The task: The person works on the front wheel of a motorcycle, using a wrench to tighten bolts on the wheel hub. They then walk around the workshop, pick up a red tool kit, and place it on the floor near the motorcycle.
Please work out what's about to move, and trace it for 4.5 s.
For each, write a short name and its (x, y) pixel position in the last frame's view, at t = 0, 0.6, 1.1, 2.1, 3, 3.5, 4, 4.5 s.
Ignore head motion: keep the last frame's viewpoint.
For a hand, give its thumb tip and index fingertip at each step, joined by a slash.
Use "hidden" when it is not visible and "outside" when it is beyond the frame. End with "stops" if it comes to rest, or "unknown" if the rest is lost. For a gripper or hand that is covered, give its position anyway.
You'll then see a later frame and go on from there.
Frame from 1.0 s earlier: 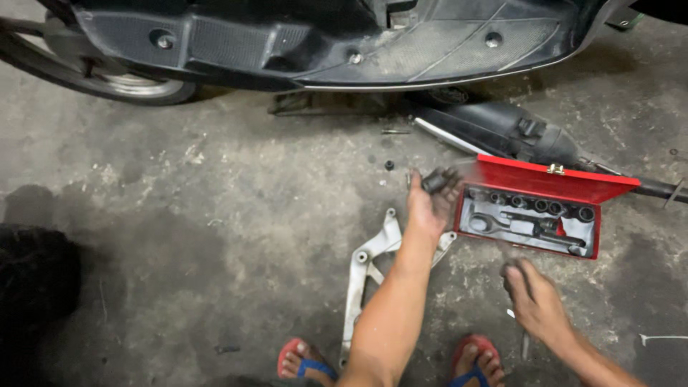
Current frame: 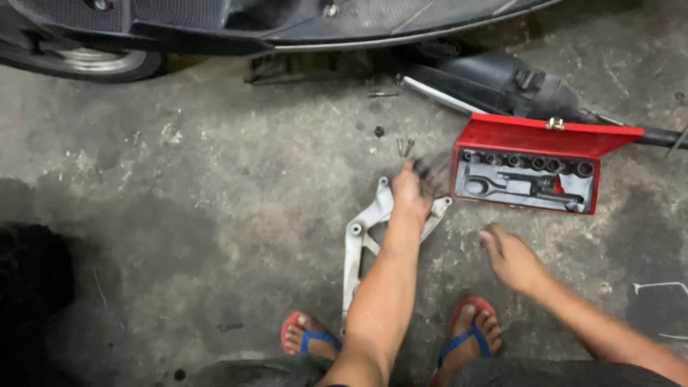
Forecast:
black cylindrical socket: (421, 169) (405, 178) (393, 155) (439, 147) (408, 147) (392, 148) (371, 142) (384, 180)
metal T-handle socket wrench: hidden (490, 202) (479, 219) (536, 244) (502, 245) (520, 279) (522, 261) hidden
left hand: (410, 155)/(426, 153) (392, 158)/(411, 169) (407, 147)/(398, 148) (435, 154)/(434, 143) (440, 158)/(432, 142) (404, 153)/(399, 152) (381, 151)/(371, 134) (401, 187)/(388, 171)
right hand: (485, 237)/(489, 245) (500, 229)/(503, 239) (496, 242)/(502, 248) (547, 272)/(546, 279) (515, 268)/(518, 269) (536, 303)/(544, 303) (544, 266)/(557, 262) (473, 237)/(481, 229)

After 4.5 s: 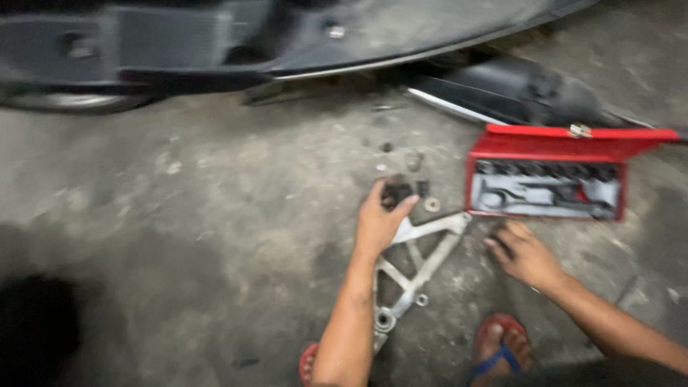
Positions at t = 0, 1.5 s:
black cylindrical socket: (396, 195) outside
left hand: (415, 201)/(399, 184) outside
right hand: (491, 245)/(498, 236) outside

